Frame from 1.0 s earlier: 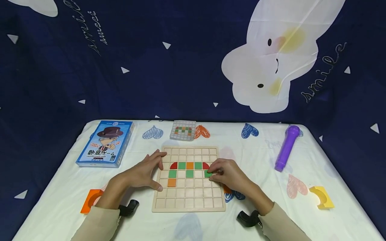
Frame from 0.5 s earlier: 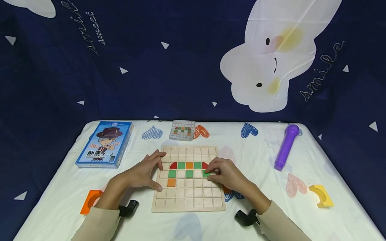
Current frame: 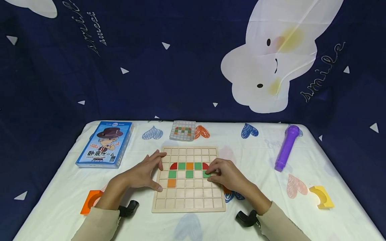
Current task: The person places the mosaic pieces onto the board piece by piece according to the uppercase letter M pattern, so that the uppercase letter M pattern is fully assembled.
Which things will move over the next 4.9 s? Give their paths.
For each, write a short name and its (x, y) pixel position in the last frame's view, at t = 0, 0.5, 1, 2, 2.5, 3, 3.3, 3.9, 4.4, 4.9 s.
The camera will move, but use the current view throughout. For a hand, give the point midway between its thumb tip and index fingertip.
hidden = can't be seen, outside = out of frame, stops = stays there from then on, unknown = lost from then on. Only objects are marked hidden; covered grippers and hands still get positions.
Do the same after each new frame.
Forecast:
orange square mosaic tile: (227, 190) (227, 190) (227, 190) (227, 190) (228, 188) (228, 187) (225, 183) (215, 180) (209, 181) (208, 182)
right hand: (202, 179) (202, 178) (208, 177) (223, 190) (222, 191) (223, 189) (221, 186) (212, 183) (205, 186) (205, 187)

